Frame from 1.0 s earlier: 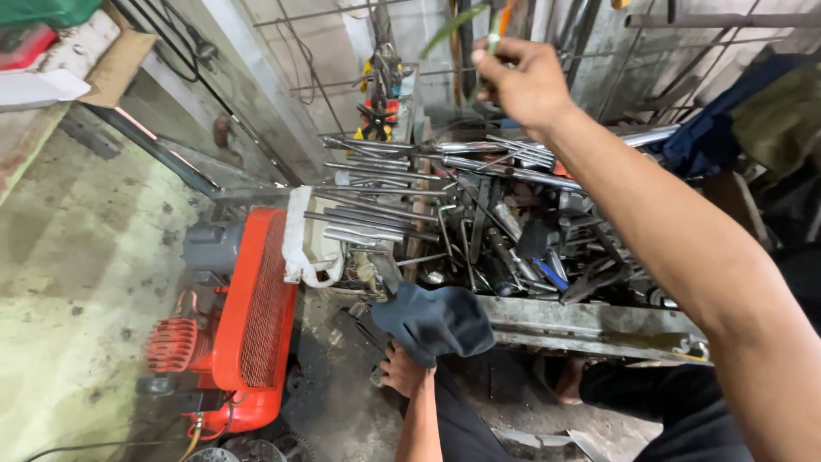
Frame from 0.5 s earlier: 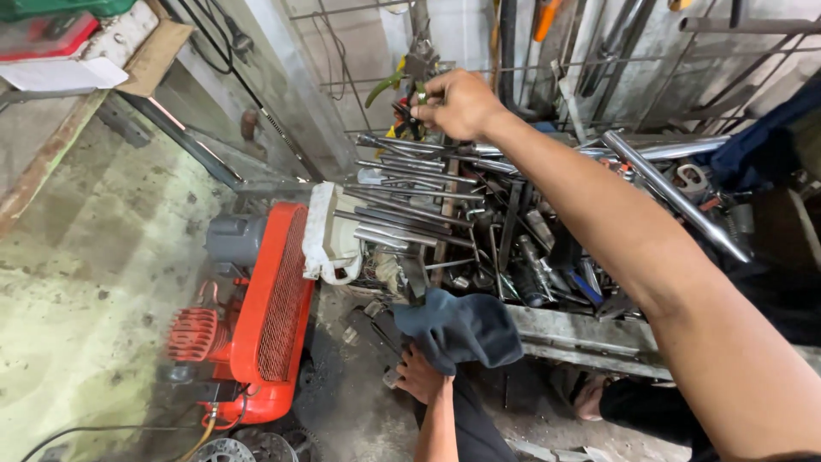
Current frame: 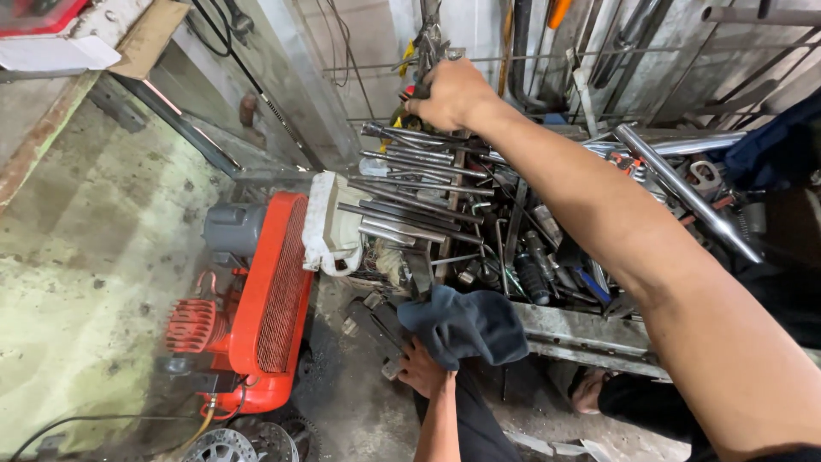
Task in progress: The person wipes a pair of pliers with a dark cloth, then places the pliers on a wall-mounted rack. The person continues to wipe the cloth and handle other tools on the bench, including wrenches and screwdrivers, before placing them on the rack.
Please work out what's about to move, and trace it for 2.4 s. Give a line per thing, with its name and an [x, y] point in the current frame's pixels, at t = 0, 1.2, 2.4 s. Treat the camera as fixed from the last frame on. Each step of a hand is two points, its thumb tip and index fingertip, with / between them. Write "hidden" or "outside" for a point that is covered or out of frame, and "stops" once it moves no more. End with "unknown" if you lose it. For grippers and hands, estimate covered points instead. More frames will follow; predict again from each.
right hand: [408, 107]/[431, 92] [412, 117]/[403, 100] [453, 131]/[426, 135]

